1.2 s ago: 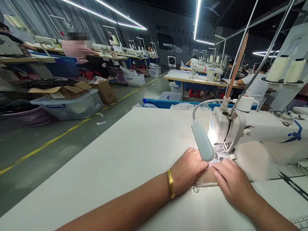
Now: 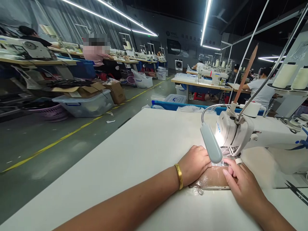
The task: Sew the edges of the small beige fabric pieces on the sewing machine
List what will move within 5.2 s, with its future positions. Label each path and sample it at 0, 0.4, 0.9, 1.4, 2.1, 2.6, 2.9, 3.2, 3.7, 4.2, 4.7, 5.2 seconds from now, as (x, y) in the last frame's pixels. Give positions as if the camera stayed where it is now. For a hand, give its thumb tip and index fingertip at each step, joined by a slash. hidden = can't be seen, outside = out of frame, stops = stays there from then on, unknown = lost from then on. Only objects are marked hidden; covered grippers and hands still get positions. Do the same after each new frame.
small sheer beige fabric piece: (216, 167) (208, 161) (211, 155) (218, 158) (215, 176) (220, 200) (223, 206) (211, 226) (205, 214) (202, 230) (213, 196) (215, 190)
left hand: (211, 162)/(211, 165) (207, 159)/(206, 153) (210, 160)/(213, 156) (224, 174)/(227, 181) (203, 178)/(204, 169) (217, 190)/(223, 195) (201, 188)/(210, 204) (196, 225)/(192, 229) (199, 190)/(200, 198) (216, 217)/(210, 222) (216, 179)/(209, 182) (216, 174)/(208, 185)
right hand: (227, 170)/(222, 162) (223, 186)/(219, 190) (262, 178)/(259, 179) (269, 175)/(266, 181) (244, 203)/(234, 200) (228, 196)/(226, 197) (245, 217)/(238, 222) outside (225, 230)/(214, 211) unknown

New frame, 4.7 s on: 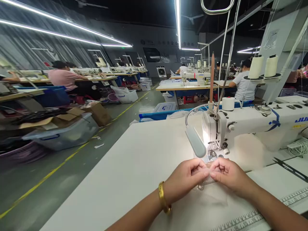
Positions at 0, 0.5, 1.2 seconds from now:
small sheer beige fabric piece: (210, 188) (210, 182) (212, 180)
right hand: (210, 175)/(211, 175) (211, 171)/(208, 167) (212, 171)/(212, 169)

